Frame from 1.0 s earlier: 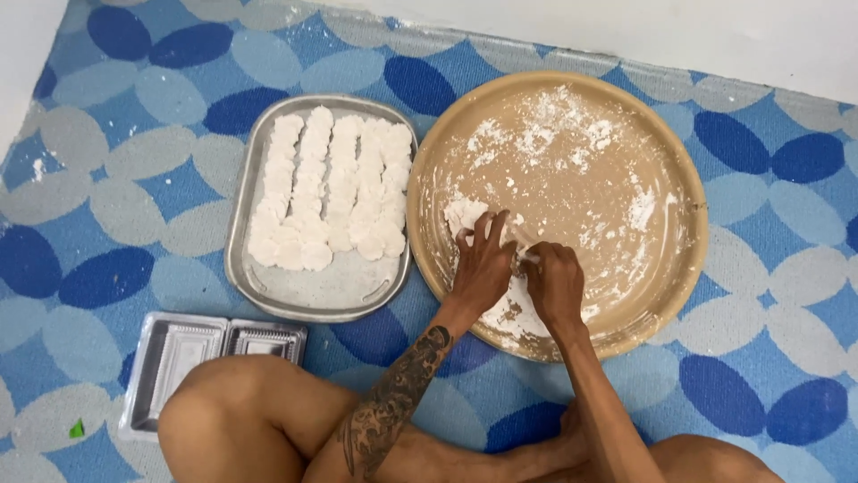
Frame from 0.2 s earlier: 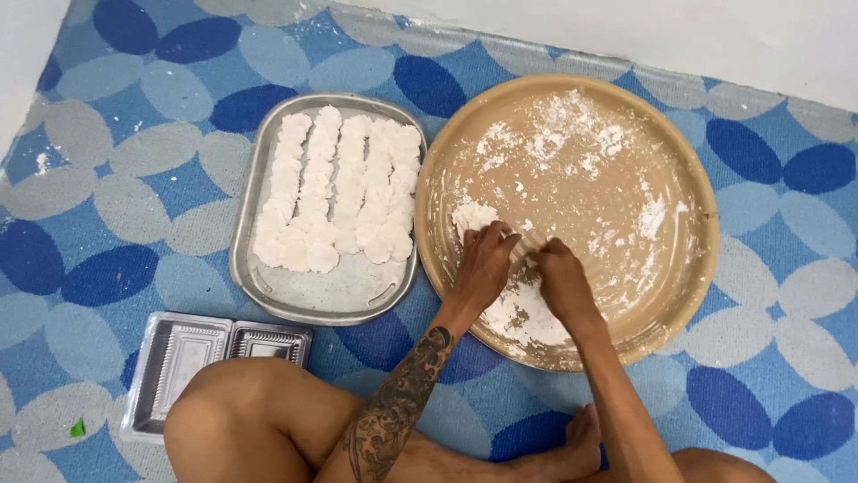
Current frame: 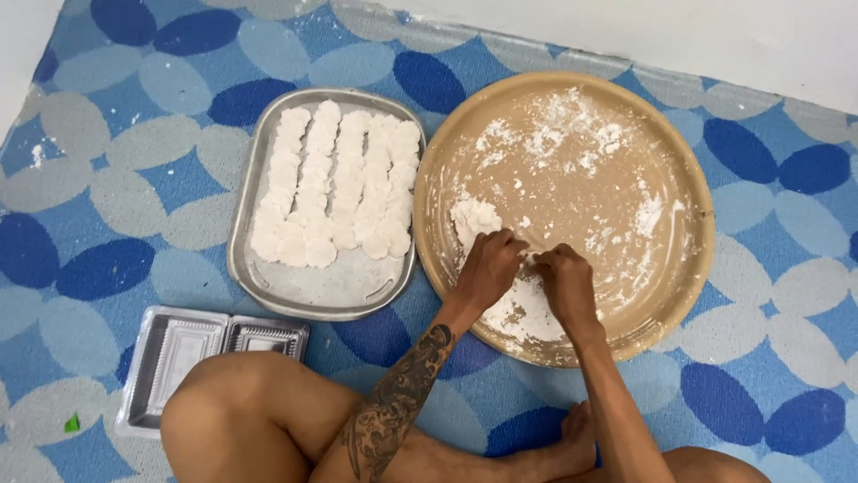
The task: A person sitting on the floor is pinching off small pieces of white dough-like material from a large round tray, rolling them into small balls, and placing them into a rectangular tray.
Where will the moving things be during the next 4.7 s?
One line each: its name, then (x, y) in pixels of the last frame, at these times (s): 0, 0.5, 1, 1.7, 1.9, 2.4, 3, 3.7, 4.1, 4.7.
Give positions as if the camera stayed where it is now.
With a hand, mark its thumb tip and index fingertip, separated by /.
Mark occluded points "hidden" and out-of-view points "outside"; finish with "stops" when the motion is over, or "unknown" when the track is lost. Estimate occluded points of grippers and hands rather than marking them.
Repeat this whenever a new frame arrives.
small piece of white dough: (528, 254) (535, 253) (529, 255) (527, 253) (530, 259) (528, 253) (525, 252) (528, 250) (530, 251) (545, 244)
right hand: (536, 268)/(532, 264) (542, 268)/(542, 255) (541, 267)/(534, 254) (535, 266)/(536, 253) (534, 267)/(535, 256) (530, 264)/(534, 259) (533, 263)/(536, 256) (537, 261)/(536, 260) (539, 262)/(536, 257) (546, 245)/(549, 237)

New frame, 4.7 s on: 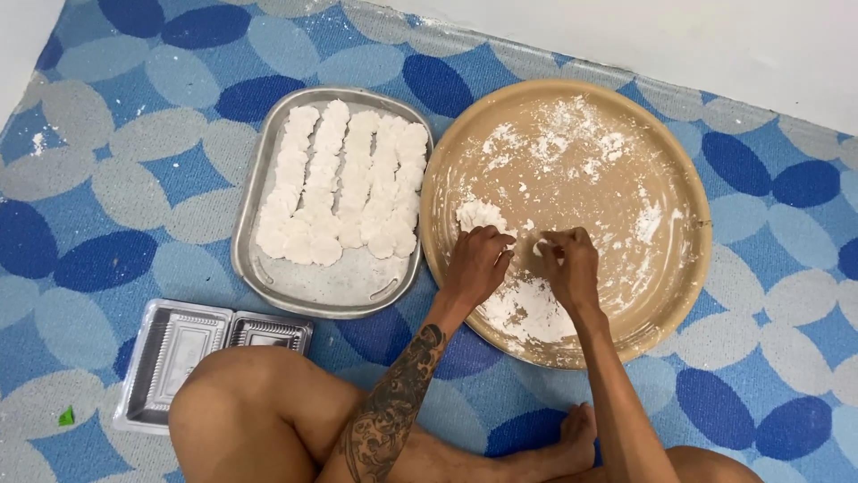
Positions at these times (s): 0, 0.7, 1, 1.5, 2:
small piece of white dough: (539, 247) (524, 254) (535, 265) stops
right hand: (540, 248)/(542, 240) (531, 266)/(529, 259) (527, 272)/(534, 261) (547, 268)/(541, 259) (533, 269)/(536, 262)

